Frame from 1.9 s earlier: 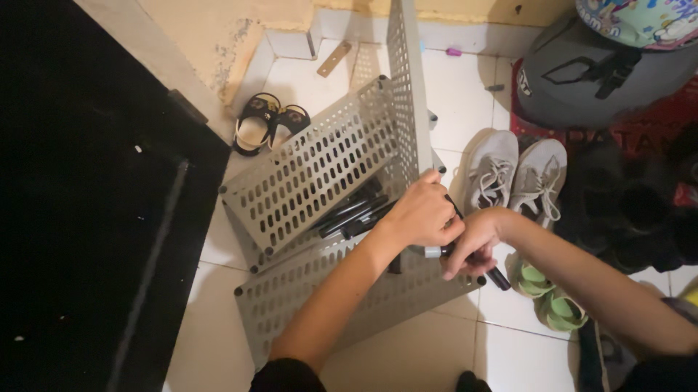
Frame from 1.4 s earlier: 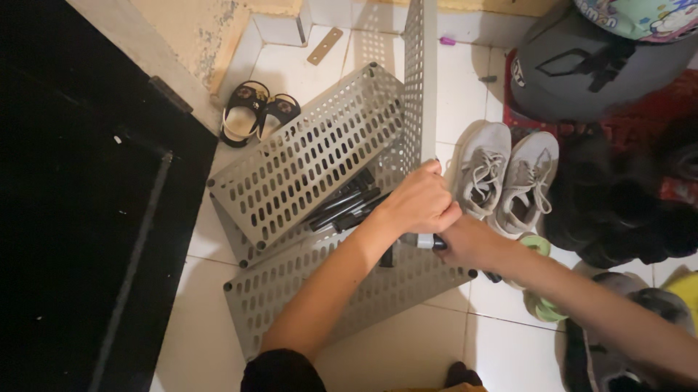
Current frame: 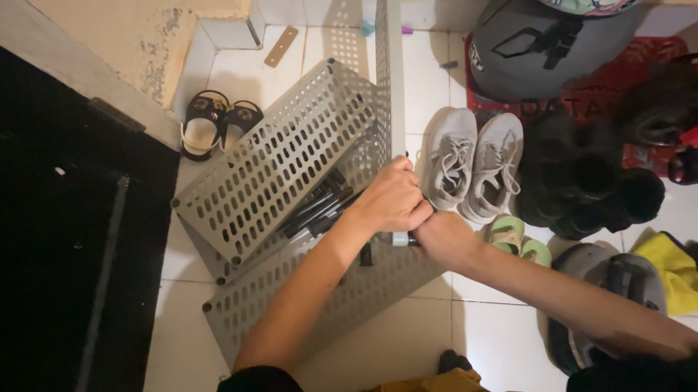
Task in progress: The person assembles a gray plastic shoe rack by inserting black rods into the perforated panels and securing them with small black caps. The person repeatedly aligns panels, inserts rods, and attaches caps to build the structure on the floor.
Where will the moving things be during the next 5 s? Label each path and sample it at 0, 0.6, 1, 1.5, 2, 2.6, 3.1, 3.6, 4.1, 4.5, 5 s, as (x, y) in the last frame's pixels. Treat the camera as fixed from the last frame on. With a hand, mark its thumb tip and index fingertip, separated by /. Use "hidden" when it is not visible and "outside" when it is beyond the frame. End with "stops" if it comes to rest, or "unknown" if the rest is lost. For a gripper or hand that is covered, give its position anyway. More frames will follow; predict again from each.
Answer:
gray perforated shelf panel: (390, 98) (392, 99) (406, 102) (395, 101) (392, 98) (382, 104) (389, 98) (411, 99) (435, 102) (439, 101) (428, 95)
small black cap: (413, 237) (410, 237) (408, 240) (414, 242) (414, 236) (402, 222) (411, 217) (430, 218) (433, 224) (424, 219) (428, 220)
left hand: (426, 207)/(407, 209) (435, 207)/(414, 212) (440, 215)/(405, 213) (441, 215)/(411, 217) (437, 207)/(411, 211) (425, 188)/(395, 198) (413, 172)/(403, 161) (421, 183)/(406, 140) (429, 189)/(419, 140) (423, 188)/(418, 139) (423, 183)/(410, 140)
right hand: (417, 248)/(424, 236) (408, 258)/(432, 262) (410, 264)/(430, 264) (429, 250)/(430, 242) (411, 257)/(421, 251) (428, 230)/(422, 209) (437, 211)/(438, 213) (441, 228)/(446, 217) (431, 247)/(434, 241) (420, 243)/(453, 239) (450, 217)/(449, 217)

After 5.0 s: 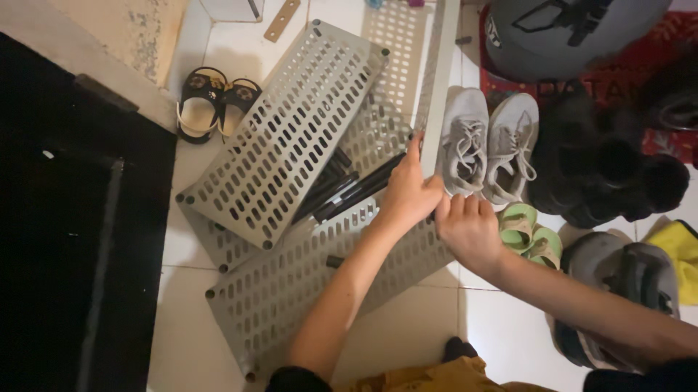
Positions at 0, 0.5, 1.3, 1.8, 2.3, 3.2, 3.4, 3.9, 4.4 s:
gray perforated shelf panel: (440, 82) (438, 82) (456, 89) (441, 91) (449, 95) (424, 102) (415, 95) (322, 119) (301, 126)
small black cap: (436, 215) (438, 216) (431, 222) (432, 218) (436, 222) hidden hidden (434, 230) (434, 230)
left hand: (431, 176)/(419, 130) (433, 181)/(415, 134) (429, 188)/(422, 137) (428, 184)/(416, 135) (428, 187)/(420, 135) (387, 184)/(388, 149) (366, 181)/(368, 138) (294, 222)/(294, 179) (301, 215)/(295, 191)
right hand: (458, 211)/(457, 212) (442, 223)/(453, 214) (428, 239)/(455, 233) (437, 224)/(444, 213) (426, 236)/(437, 229) (432, 230)/(421, 202) (426, 227)/(417, 201) (370, 123)/(350, 119) (333, 158)/(329, 146)

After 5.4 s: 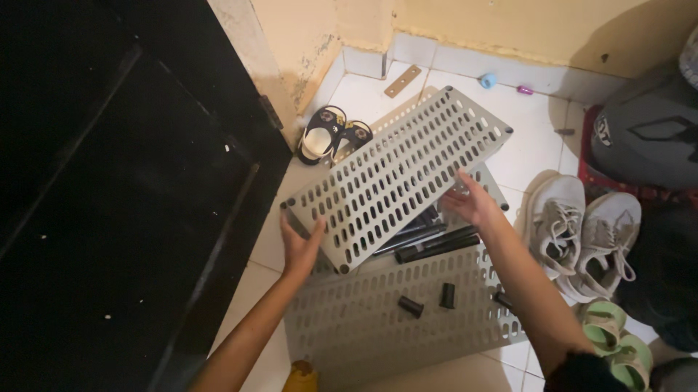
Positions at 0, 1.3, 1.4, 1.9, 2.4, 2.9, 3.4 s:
gray perforated shelf panel: (397, 174) (498, 177) (529, 182) outside outside outside outside
small black cap: (503, 299) (503, 299) (503, 299) (503, 299) (503, 299) (503, 299) (516, 288)
left hand: (323, 222)/(286, 210) (360, 184)/(355, 172) (378, 179)/(376, 169) (516, 181)/(512, 170) (571, 192)/(567, 190) (544, 191)/(535, 185) (462, 204)/(460, 191)
right hand: (461, 174)/(452, 176) (539, 221)/(528, 207) (562, 233)/(550, 215) outside outside outside/(663, 326) (504, 291)/(520, 278)

